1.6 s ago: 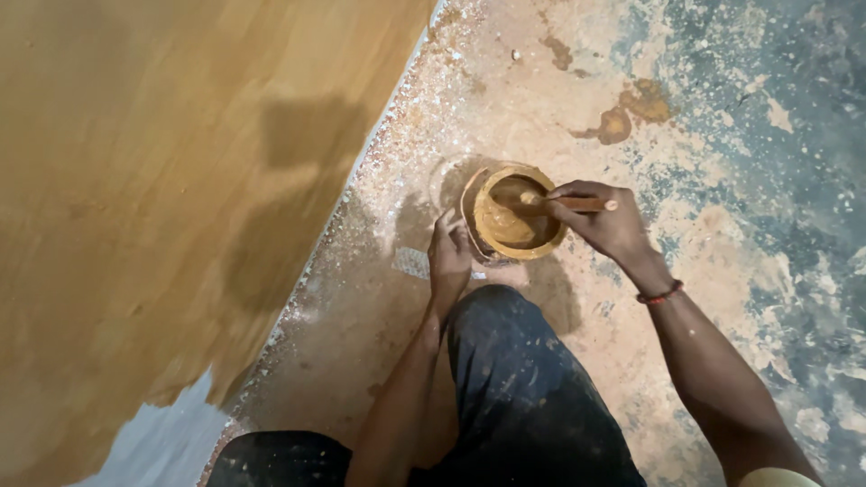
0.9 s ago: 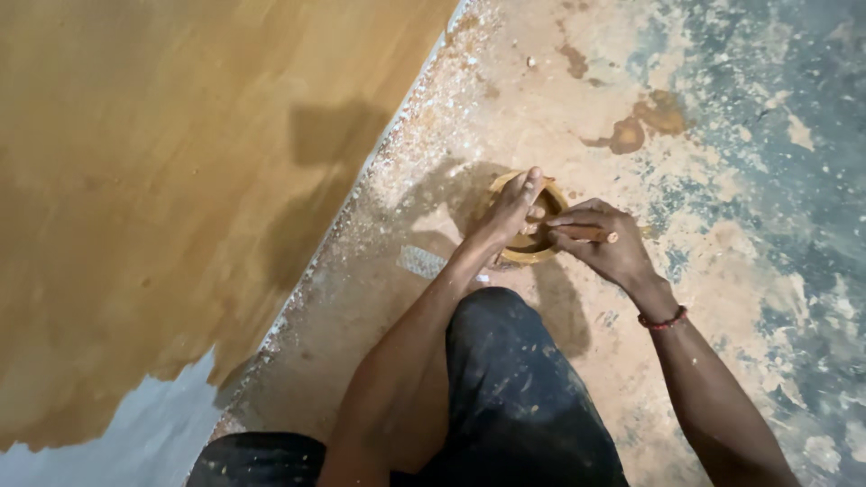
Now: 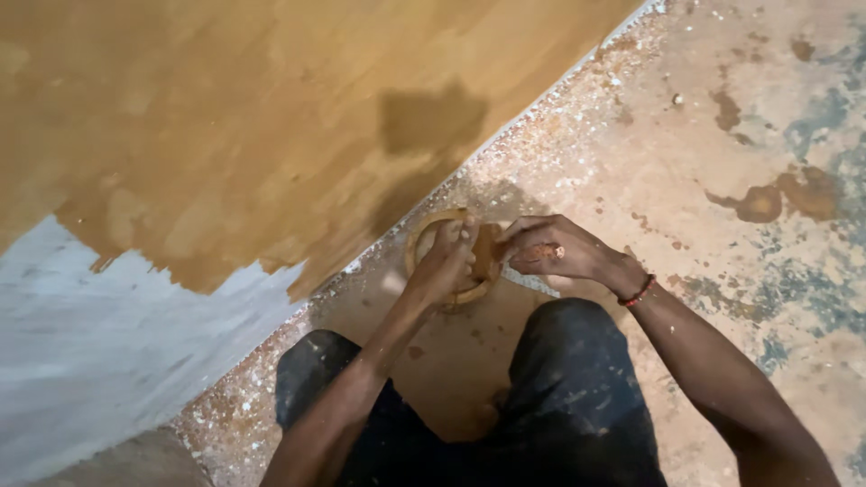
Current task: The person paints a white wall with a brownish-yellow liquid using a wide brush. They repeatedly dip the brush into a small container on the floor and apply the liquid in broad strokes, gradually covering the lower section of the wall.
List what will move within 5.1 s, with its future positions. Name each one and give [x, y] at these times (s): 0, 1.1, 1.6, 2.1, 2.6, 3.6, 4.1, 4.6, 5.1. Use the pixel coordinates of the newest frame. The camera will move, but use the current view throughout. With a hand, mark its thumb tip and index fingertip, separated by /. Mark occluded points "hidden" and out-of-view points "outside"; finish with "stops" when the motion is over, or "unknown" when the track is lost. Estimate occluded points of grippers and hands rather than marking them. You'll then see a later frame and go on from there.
wide wooden-handled paintbrush: [509, 252] [520, 240] [538, 212] [527, 215] [693, 101] hidden hidden hidden hidden
left hand: [472, 219]/[463, 223] [391, 254]/[382, 247] [383, 246]/[379, 243] [382, 248]/[376, 245] [372, 256]/[370, 232] outside unknown
right hand: [519, 270]/[506, 258] [542, 250]/[529, 239] [557, 192]/[554, 189] [558, 217]/[548, 207] [764, 93]/[750, 94] unknown

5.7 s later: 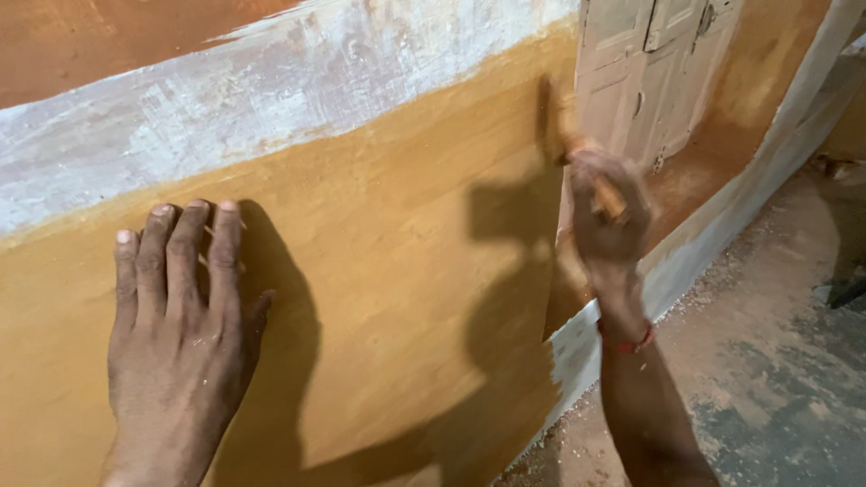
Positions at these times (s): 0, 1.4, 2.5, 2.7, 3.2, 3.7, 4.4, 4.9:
wide wooden-handled paintbrush: [579, 156] [460, 304] [577, 281] [611, 254] [444, 389] [575, 306] [610, 291] [355, 401]
left hand: [262, 290]/[217, 205] [253, 334]/[220, 262] [280, 356]/[240, 282] [277, 362]/[239, 289] [293, 357]/[262, 291] [292, 368]/[260, 304] [194, 347]/[127, 279] [48, 335]/outside
right hand: [578, 176]/[579, 163] [522, 329]/[521, 324] [593, 303]/[595, 298] [617, 284]/[620, 282] [502, 418]/[501, 413] [581, 340]/[578, 332] [617, 329]/[616, 323] [411, 434]/[397, 426]

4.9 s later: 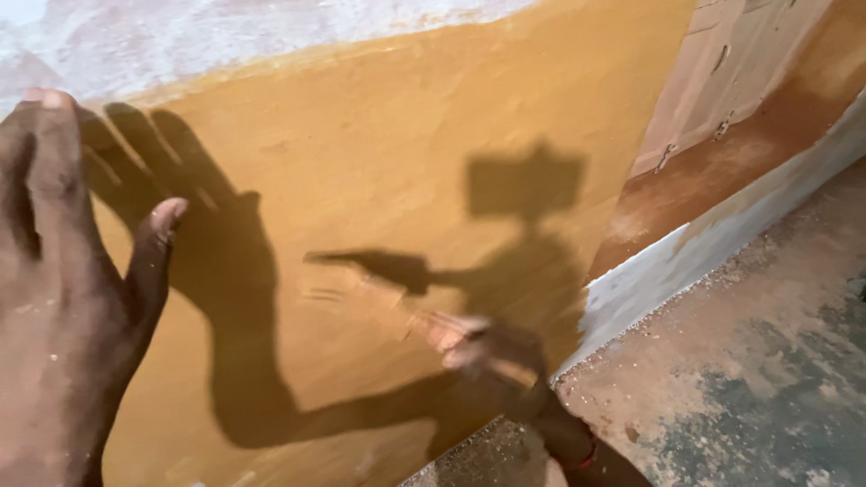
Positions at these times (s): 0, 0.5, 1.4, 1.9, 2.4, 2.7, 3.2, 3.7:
wide wooden-handled paintbrush: [426, 322] [551, 194] [551, 157] [399, 275] [461, 311] [355, 395] [592, 271] [451, 307]
left hand: [161, 217]/[40, 122] [78, 205]/outside [68, 239]/outside [116, 302]/outside [154, 308]/[33, 226] [160, 307]/[31, 219] [208, 308]/[106, 224] [174, 305]/[60, 221]
right hand: [480, 358]/[468, 348] [567, 230]/[562, 227] [565, 197]/[559, 182] [480, 314]/[472, 314] [489, 352]/[490, 339] [423, 418]/[416, 406] [593, 304]/[594, 297] [499, 350]/[496, 343]

